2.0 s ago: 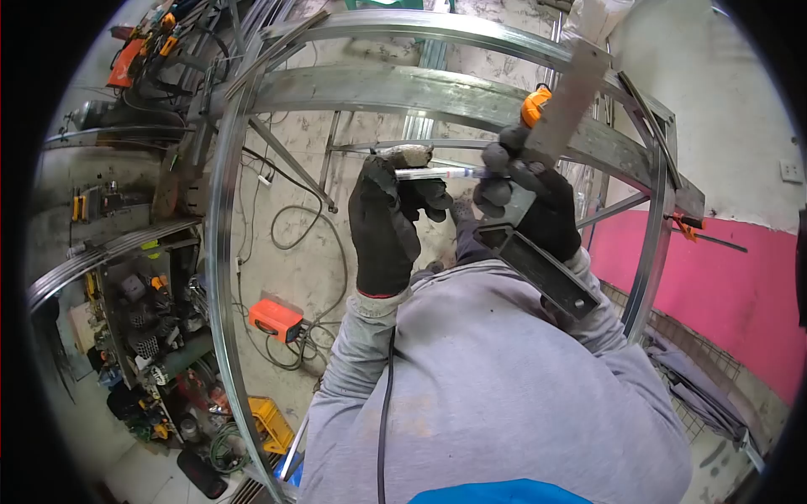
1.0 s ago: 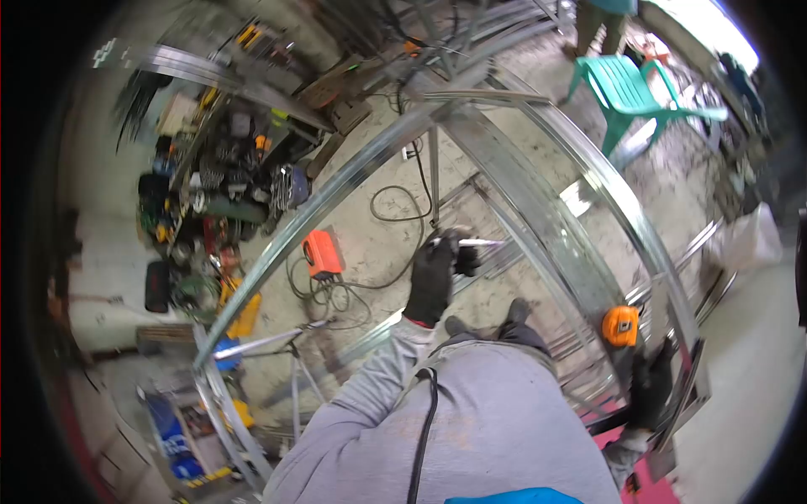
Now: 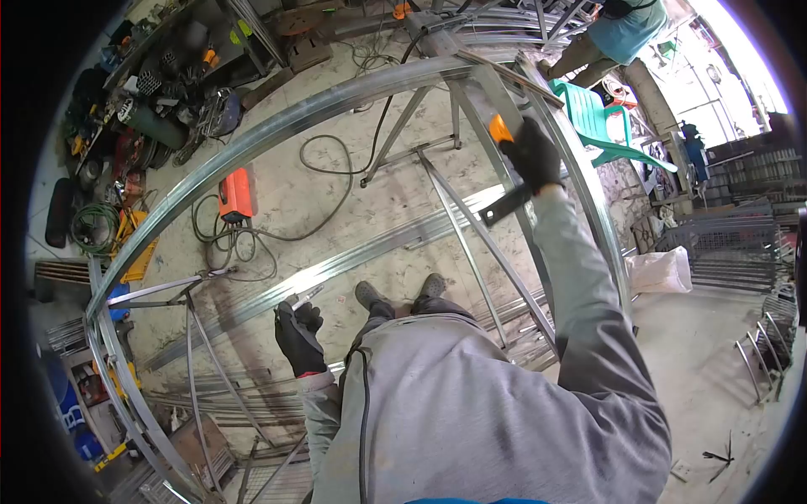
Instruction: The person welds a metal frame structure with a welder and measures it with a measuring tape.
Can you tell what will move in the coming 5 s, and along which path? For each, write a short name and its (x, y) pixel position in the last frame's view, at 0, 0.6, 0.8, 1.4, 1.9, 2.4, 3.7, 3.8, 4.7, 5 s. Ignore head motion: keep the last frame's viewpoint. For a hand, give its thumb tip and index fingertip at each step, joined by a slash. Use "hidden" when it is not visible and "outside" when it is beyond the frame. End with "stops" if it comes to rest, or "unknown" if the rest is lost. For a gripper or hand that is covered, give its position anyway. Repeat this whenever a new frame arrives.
steel try square with black handle: (514, 183) (539, 214) (550, 209) (565, 258) (557, 259) hidden hidden hidden hidden hidden
white marker pen: (303, 300) (312, 285) (398, 230) (559, 238) (556, 227) hidden hidden hidden hidden hidden
left hand: (281, 304)/(293, 299) (290, 293)/(300, 286) (369, 224)/(380, 222) (551, 202)/(543, 235) (517, 238)/(500, 240) (318, 389)/(318, 393) (362, 364)/(362, 366) (347, 362)/(351, 360) (275, 268)/(276, 267) (269, 263)/(267, 261)
right hand: (502, 142)/(521, 123) (552, 207)/(567, 188) (549, 217)/(561, 207) (565, 267)/(594, 251) (576, 265)/(590, 252) (515, 198)/(522, 161) (169, 220)/(159, 199) (168, 220)/(157, 199) (248, 263)/(243, 261) (253, 227)/(253, 227)

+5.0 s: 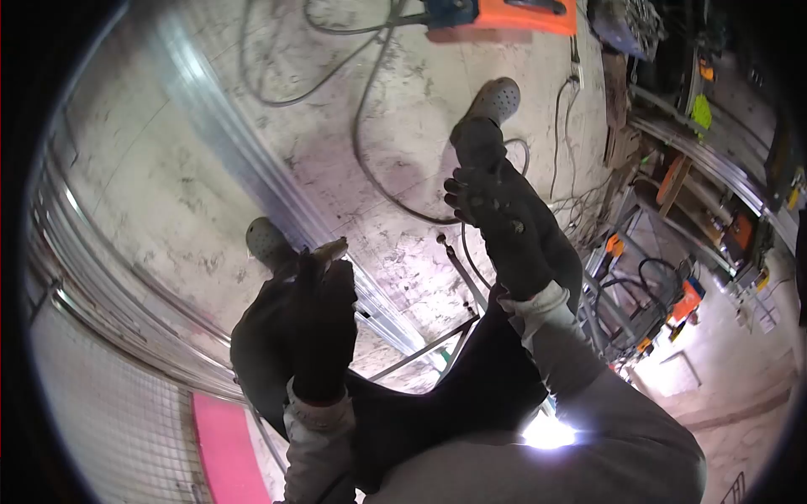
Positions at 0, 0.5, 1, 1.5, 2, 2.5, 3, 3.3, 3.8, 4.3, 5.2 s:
left hand: (344, 280)/(346, 262) (417, 136)/(412, 138) (724, 109)/(706, 108) unknown
right hand: (469, 201)/(462, 176) (605, 140)/(599, 111) (668, 79)/(653, 51) (670, 190)/(664, 199) unknown

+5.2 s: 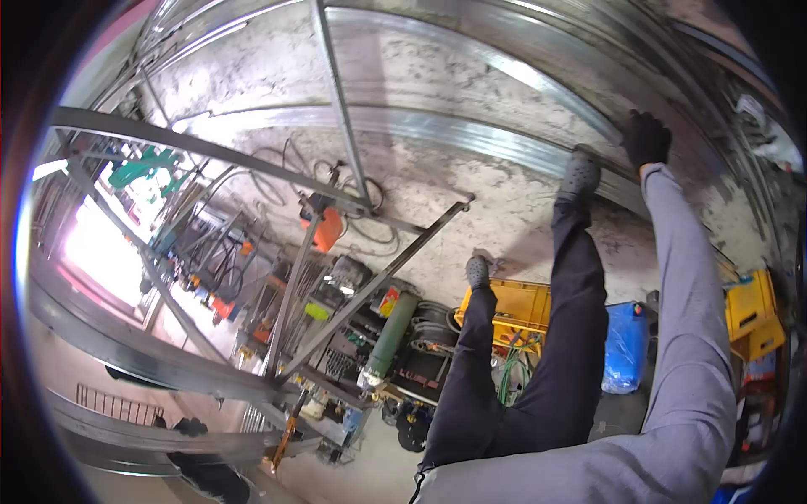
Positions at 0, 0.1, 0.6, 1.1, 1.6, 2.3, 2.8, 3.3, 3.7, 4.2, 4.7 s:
short galvanized rectangular steel tube: (511, 69) (508, 65) (481, 53) (457, 156) outside (527, 493) (391, 496) (373, 475) (363, 450) (345, 453) (309, 402)
left hand: (172, 453)/(162, 423) (175, 455)/(162, 417) (166, 435)/(159, 406) (185, 433)/(174, 416) (181, 463)/(171, 434) outside (386, 450)/(390, 446) (401, 412)/(421, 401) (365, 430)/(362, 429) (350, 440)/(350, 436) (361, 416)/(364, 416)
right hand: (631, 133)/(634, 116) (625, 141)/(630, 117) (596, 119)/(597, 106) (584, 313)/(617, 272) outside (626, 491)/(640, 474) outside (374, 503)/(369, 485) (365, 488)/(350, 472) (326, 457)/(310, 447) (235, 410)/(221, 408)

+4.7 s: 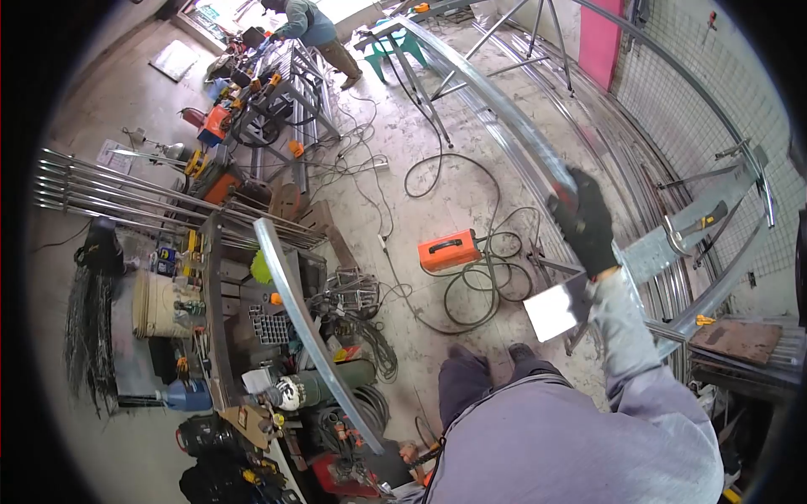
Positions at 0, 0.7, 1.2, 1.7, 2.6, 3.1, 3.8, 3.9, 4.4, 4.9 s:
short galvanized rectangular steel tube: (309, 334) (343, 231) (341, 185) (364, 116) (415, 31) (432, 23) (519, 34) (523, 35) (527, 38) (518, 51)
left hand: (385, 438)/(379, 442) (334, 320)/(334, 323) (324, 264)/(324, 266) (326, 186)/(329, 189) (371, 59)/(379, 67) (355, 62)/(363, 64) (455, 56)/(461, 47) (458, 58)/(464, 50) (468, 62)/(470, 57) (471, 62)/(469, 61)
right hand: (556, 198)/(574, 170) (547, 177)/(572, 162) (537, 162)/(558, 151) (508, 122)/(525, 114) (387, 38)/(391, 45) (463, 13)/(462, 17) (550, 32)/(545, 35) (553, 32)/(549, 35) (554, 33)/(551, 36) (549, 40)/(550, 45)

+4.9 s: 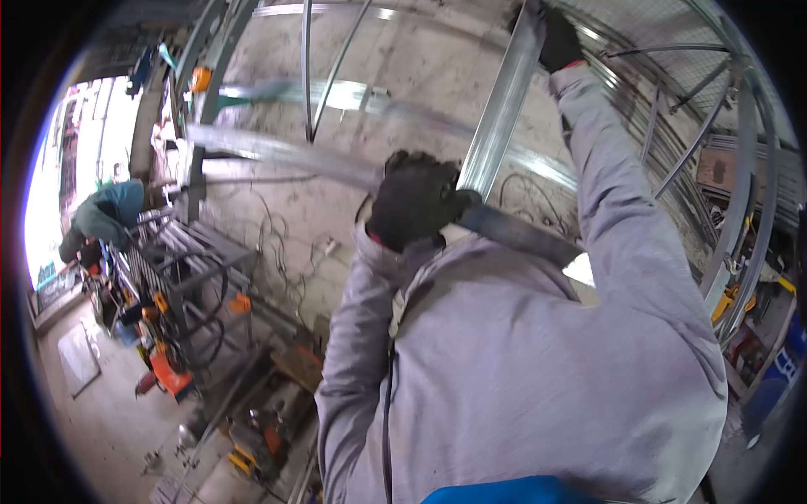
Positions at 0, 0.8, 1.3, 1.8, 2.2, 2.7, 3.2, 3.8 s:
short galvanized rectangular steel tube: (509, 88) (505, 89) (527, 35) (527, 36) (522, 39) (523, 39) (525, 45) (537, 51)
left hand: (471, 198)/(452, 185) (459, 179)/(448, 178) (484, 194)/(457, 180) (487, 189)/(457, 174) (481, 184)/(453, 166) (483, 185)/(455, 164) (482, 193)/(464, 172) (490, 209)/(464, 184)
right hand: (519, 12)/(512, 15) outside/(522, 5) (533, 6)/(523, 8) (533, 5)/(526, 8) (533, 2)/(523, 4) (537, 6)/(524, 7) (537, 2)/(519, 3) (543, 11)/(531, 14)

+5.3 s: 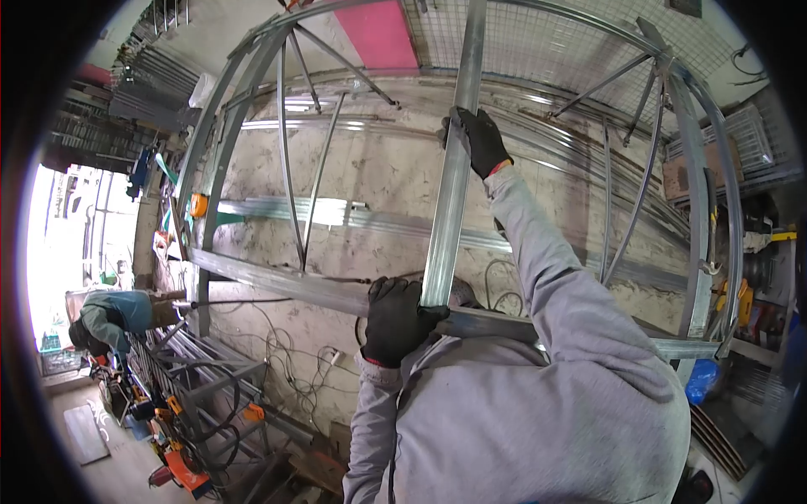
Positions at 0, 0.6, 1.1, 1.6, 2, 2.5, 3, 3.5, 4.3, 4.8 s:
short galvanized rectangular steel tube: (455, 164) (449, 211) (446, 212) (444, 212) (448, 215) (446, 213) (448, 223) (446, 223) (451, 155) (461, 153)
left hand: (442, 311)/(426, 292) (427, 300)/(421, 285) (423, 299)/(416, 291) (411, 299)/(416, 289) (410, 301)/(420, 291) (408, 296)/(421, 289) (409, 301)/(419, 294) (404, 300)/(415, 295) (422, 302)/(407, 298) (425, 298)/(413, 294)

